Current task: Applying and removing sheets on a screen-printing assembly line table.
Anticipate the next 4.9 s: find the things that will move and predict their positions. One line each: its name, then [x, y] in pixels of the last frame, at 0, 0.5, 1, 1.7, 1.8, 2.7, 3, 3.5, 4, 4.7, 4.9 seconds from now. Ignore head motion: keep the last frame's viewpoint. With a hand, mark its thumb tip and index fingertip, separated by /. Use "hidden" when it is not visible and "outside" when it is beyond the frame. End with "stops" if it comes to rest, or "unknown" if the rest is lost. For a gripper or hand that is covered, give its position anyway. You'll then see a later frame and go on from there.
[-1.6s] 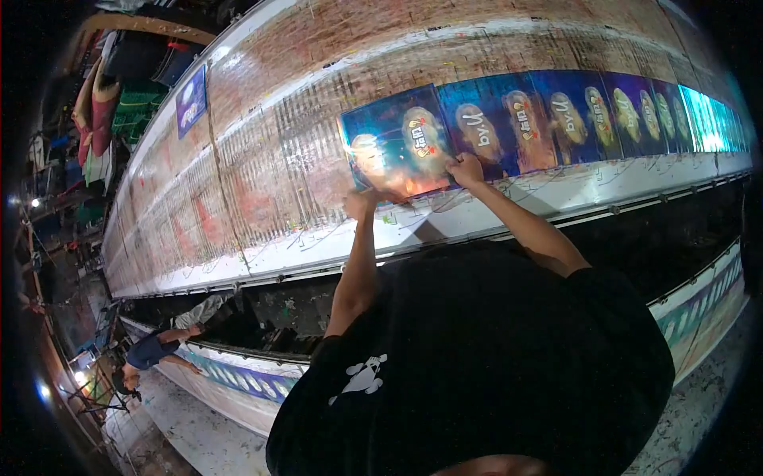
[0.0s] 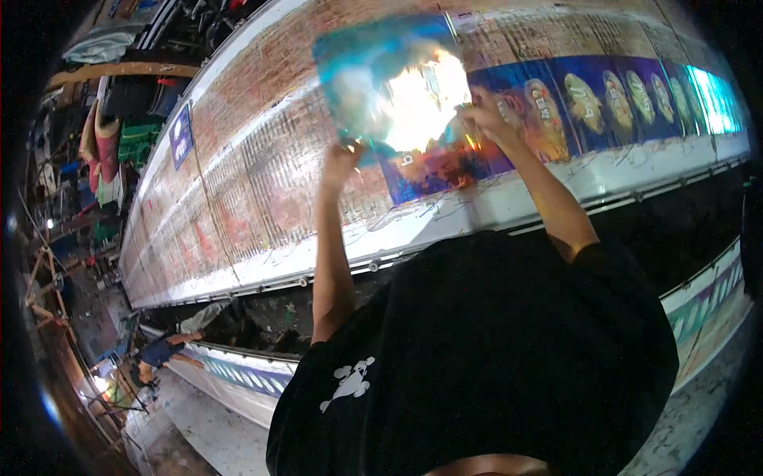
stack of iridescent printed sheets: [391, 86] [424, 134] [415, 131] [527, 54] [519, 96] [526, 105] [625, 34] [583, 104] [582, 96] [643, 88] [633, 101]
left hand: [358, 150]/[354, 155] [402, 179]/[388, 182] [399, 170]/[401, 176] [481, 97]/[470, 97] [475, 133]/[456, 137] [523, 117]/[512, 115] [649, 47]/[648, 62] [563, 139]/[541, 142] [568, 126]/[566, 131] [630, 116]/[616, 116] [615, 132]/[600, 136]
right hand: [454, 111]/[458, 94] [478, 143]/[481, 137] [467, 138]/[477, 135] [552, 81]/[554, 71] [550, 97]/[557, 84] [552, 111]/[558, 103] [616, 75]/[607, 69] [618, 111]/[618, 99] [608, 106]/[609, 98] [664, 92]/[666, 87] [659, 107]/[663, 98]

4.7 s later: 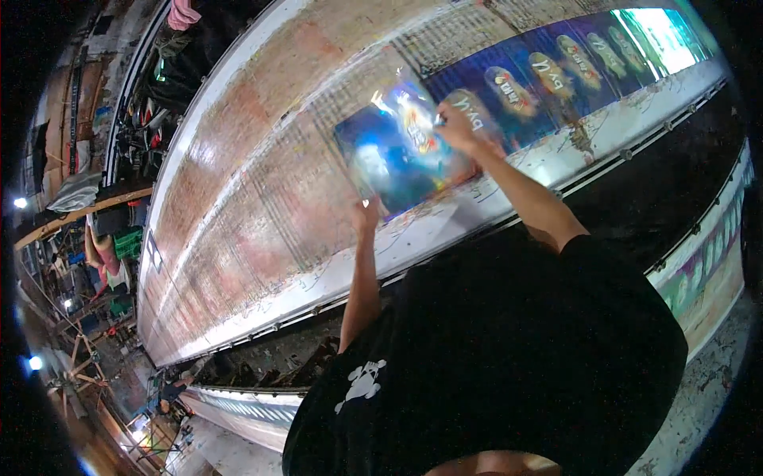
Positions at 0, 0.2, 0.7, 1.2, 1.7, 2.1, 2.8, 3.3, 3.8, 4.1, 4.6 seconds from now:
stack of iridescent printed sheets: [395, 143] [410, 153] [406, 140] [453, 89] [488, 56] [491, 116] [488, 111] [542, 9] [554, 82] [547, 82] [591, 55]
left hand: [374, 192]/[364, 196] [393, 199]/[377, 209] [387, 173]/[384, 172] [464, 71]/[453, 74] [447, 104]/[440, 104] [469, 161]/[452, 168] [467, 158]/[467, 165] outside/[573, 2] [539, 125]/[523, 133] [528, 125]/[519, 134] [609, 55]/[602, 57]
right hand: [439, 123]/[442, 114] [455, 139]/[461, 121] [439, 132]/[443, 123] [470, 105]/[460, 106] [515, 37]/[502, 41] [522, 91]/[525, 85] [525, 94]/[529, 83] [543, 45]/[529, 49] [586, 74]/[590, 63] [585, 77]/[590, 67] [602, 74]/[598, 71]

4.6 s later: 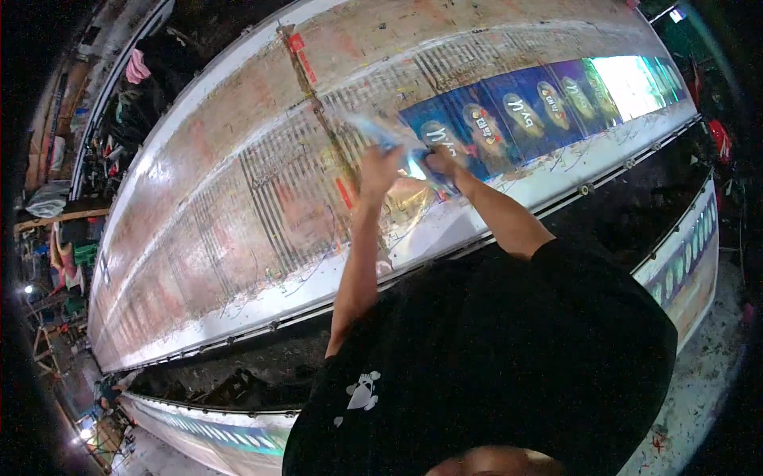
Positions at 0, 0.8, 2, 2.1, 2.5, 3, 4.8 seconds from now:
stack of iridescent printed sheets: [396, 145] [435, 127] [448, 116] [464, 103] [501, 28] [512, 103] [564, 83]
left hand: [397, 150]/[395, 151] [420, 178]/[410, 182] [452, 128]/[444, 139] [492, 80]/[480, 88] [525, 21]/[521, 29] [499, 140]/[476, 148] [559, 130]/[550, 124]
right hand: [425, 157]/[426, 151] [469, 114]/[465, 103] [478, 119]/[485, 108] [480, 114]/[478, 108] [511, 69]/[504, 70] [542, 101]/[544, 83] [595, 93]/[595, 77]

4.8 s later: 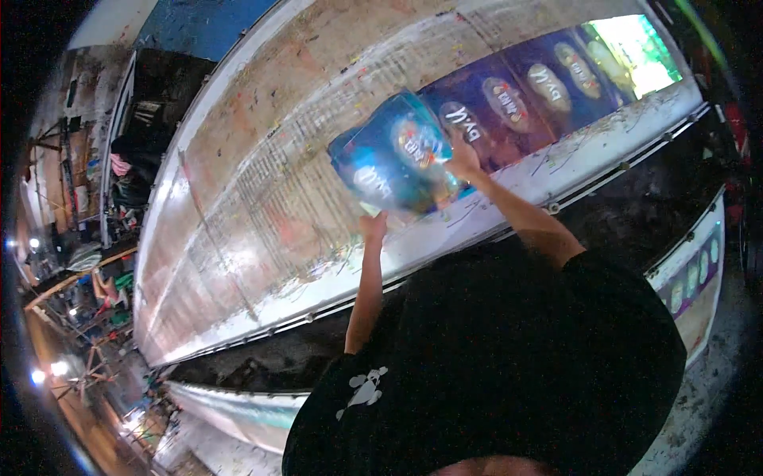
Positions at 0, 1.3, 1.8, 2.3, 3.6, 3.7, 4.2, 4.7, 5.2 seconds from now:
stack of iridescent printed sheets: [395, 157] [417, 90] [394, 26] [457, 93] [489, 88] [503, 70] [532, 19] [537, 75] [520, 80]
left hand: [391, 218]/[380, 212] [429, 87]/[423, 89] outside [436, 143]/[426, 153] [501, 76]/[488, 79] [531, 52]/[518, 52] [539, 43]/[532, 57] [535, 109]/[520, 114] [511, 119]/[496, 128]
right hand: [447, 158]/[456, 126] [450, 134]/[445, 132] [454, 67]/[442, 62] [510, 92]/[507, 74] [516, 115]/[516, 111] [522, 109]/[517, 105] [574, 41]/[567, 36] [578, 66]/[570, 41] [561, 77]/[565, 68]

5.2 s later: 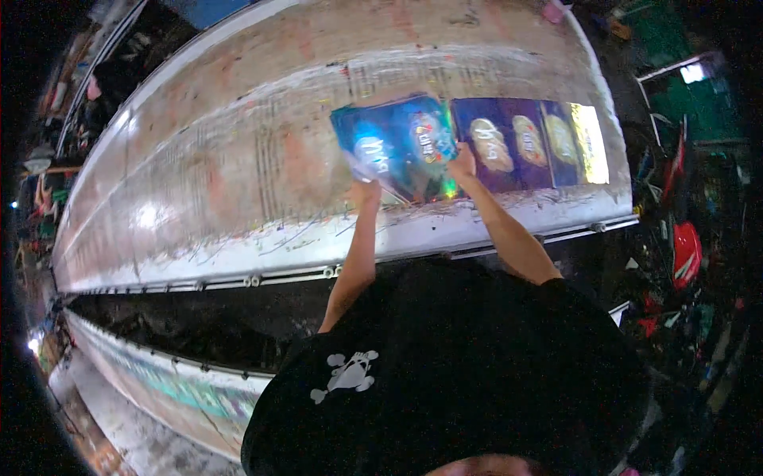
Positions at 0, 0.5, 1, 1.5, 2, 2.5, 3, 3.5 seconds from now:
stack of iridescent printed sheets: [399, 146] [394, 142] [436, 122] [529, 63] [511, 133] [520, 65] [504, 142] [497, 144]
left hand: [374, 179]/[357, 183] [380, 180]/[379, 182] [438, 114]/[432, 111] [566, 50]/[562, 49] [516, 93]/[508, 91] [507, 84]/[495, 82] [478, 161]/[463, 169] [468, 170]/[450, 167]
right hand: [446, 155]/[460, 147] [445, 158]/[462, 155] [455, 148]/[458, 147] [517, 98]/[505, 97] [527, 159]/[517, 162] [553, 101]/[551, 102] [548, 158]/[549, 160] [539, 165]/[542, 158]

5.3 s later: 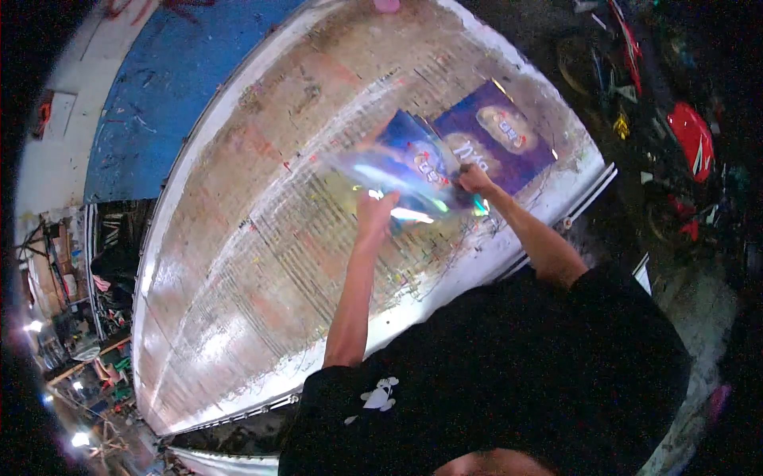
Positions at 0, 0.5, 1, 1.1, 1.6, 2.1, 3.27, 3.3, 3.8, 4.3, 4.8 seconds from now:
stack of iridescent printed sheets: [399, 173] [383, 18] [443, 54] [441, 44] [449, 146] [446, 148] [446, 130] [446, 130] [428, 101] outside [446, 181]
left hand: [380, 204]/[373, 199] outside [387, 3]/[386, 11] [395, 15]/[390, 20] [443, 194]/[430, 202] [440, 202]/[439, 210] [443, 147]/[444, 151] [443, 149]/[443, 155] [402, 145]/[400, 147] [235, 35]/[238, 34] [449, 228]/[446, 231]
right hand: [440, 194]/[439, 187] [464, 70]/[426, 99] [483, 44]/[454, 61] [491, 30]/[464, 32] [490, 130]/[490, 122] [498, 138]/[504, 124] [518, 148]/[515, 156] [518, 146]/[515, 154] [477, 86]/[481, 89] outside [499, 167]/[495, 161]

